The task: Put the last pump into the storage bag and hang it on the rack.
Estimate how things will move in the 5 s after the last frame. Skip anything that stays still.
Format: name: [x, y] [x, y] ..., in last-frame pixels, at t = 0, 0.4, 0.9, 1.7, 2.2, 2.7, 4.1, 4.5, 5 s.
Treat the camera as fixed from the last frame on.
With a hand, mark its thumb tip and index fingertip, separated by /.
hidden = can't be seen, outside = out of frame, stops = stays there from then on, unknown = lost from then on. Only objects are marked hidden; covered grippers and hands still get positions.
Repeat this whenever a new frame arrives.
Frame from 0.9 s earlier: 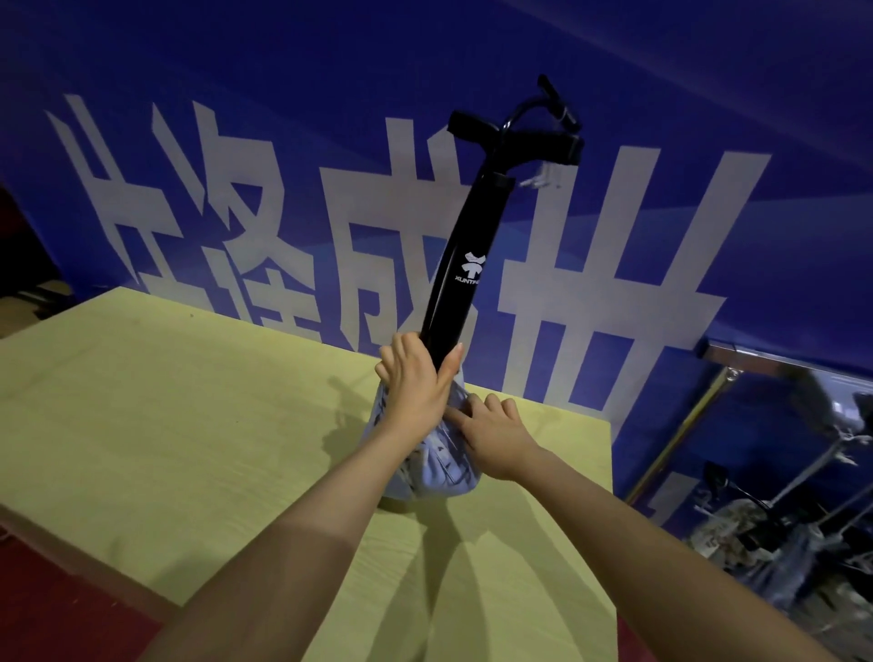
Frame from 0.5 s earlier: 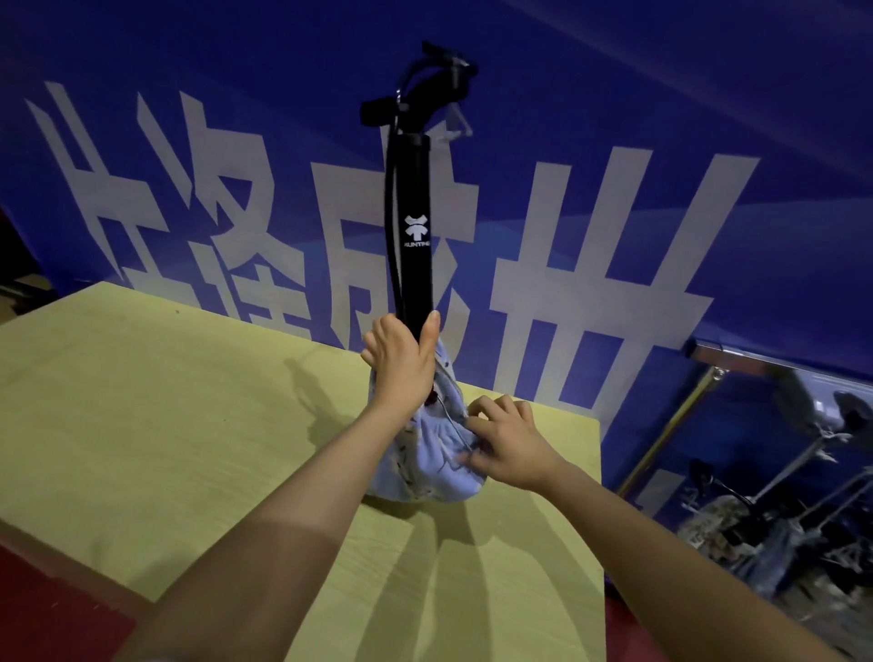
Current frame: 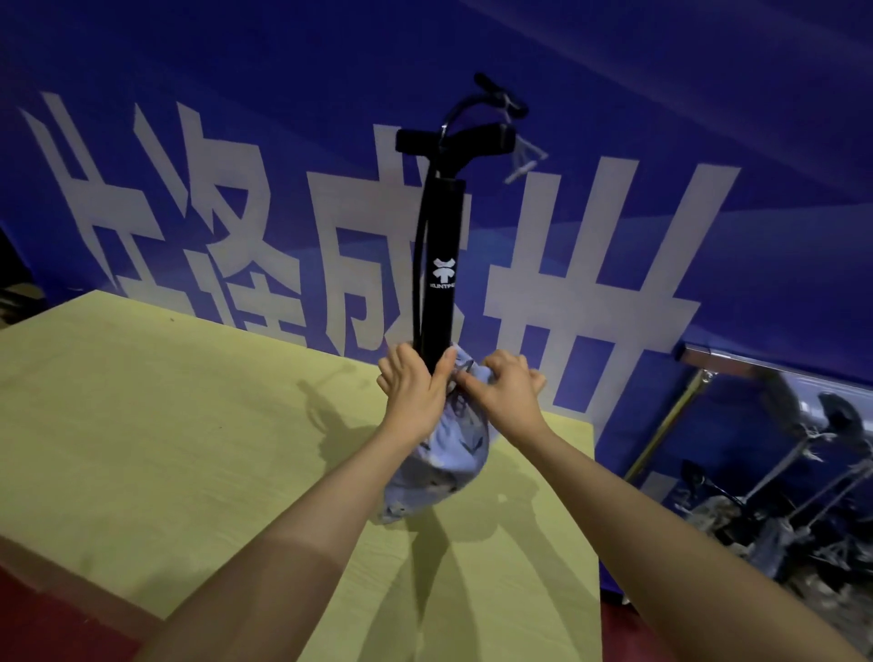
black hand pump: [441, 273] [450, 280] [456, 312] [494, 345] [483, 344] [455, 387] [459, 386] [476, 395] [495, 360]
light blue patterned drawstring bag: [439, 453] [465, 451] [477, 469] [468, 457] [457, 458] [447, 462] [470, 463] [473, 458] [487, 448]
left hand: [444, 348]/[421, 363] [457, 361]/[437, 370] [467, 374]/[452, 373] [449, 403]/[432, 364] [431, 411]/[439, 369] [422, 378]/[431, 314] [457, 361]/[444, 326] [497, 345]/[470, 318] [505, 337]/[503, 326]
right hand: [456, 368]/[481, 388] [468, 371]/[483, 370] [474, 383]/[458, 363] [478, 352]/[485, 335] [462, 357]/[469, 342] [448, 415]/[459, 388] [561, 342]/[540, 361] [555, 272]/[561, 309] [573, 197]/[542, 230]

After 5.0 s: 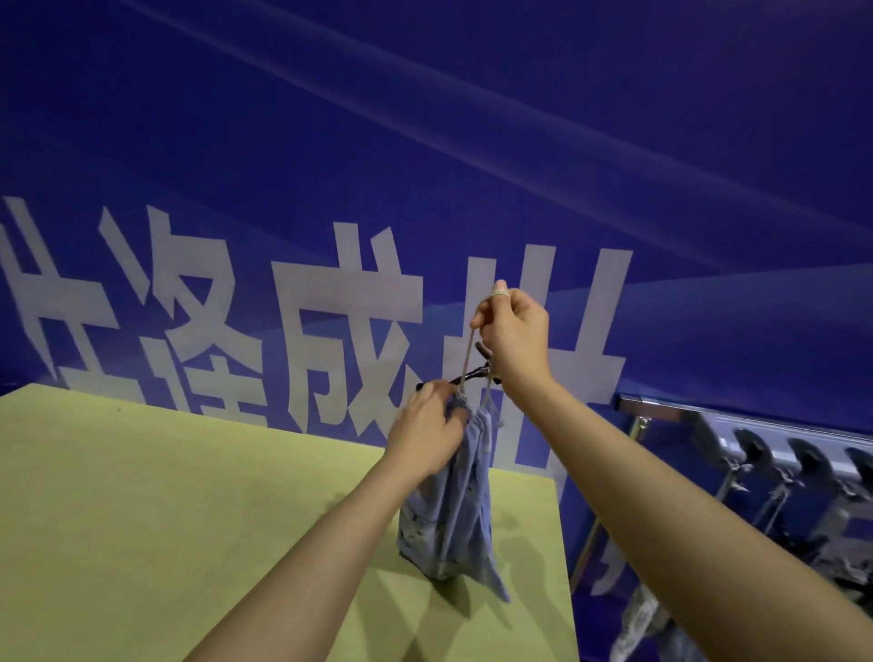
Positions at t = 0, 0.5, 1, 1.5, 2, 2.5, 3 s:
black hand pump: [453, 423] [480, 455] [507, 446] [641, 476] [871, 608] outside outside
light blue patterned drawstring bag: [452, 508] [467, 510] [483, 520] [627, 563] outside outside outside
left hand: [460, 401]/[458, 391] [489, 393]/[475, 393] [511, 396]/[499, 399] [654, 412]/[635, 414] [867, 497]/[848, 512] outside outside
right hand: [502, 282]/[480, 309] [506, 280]/[484, 304] [556, 258]/[534, 290] [718, 267]/[691, 307] outside outside outside

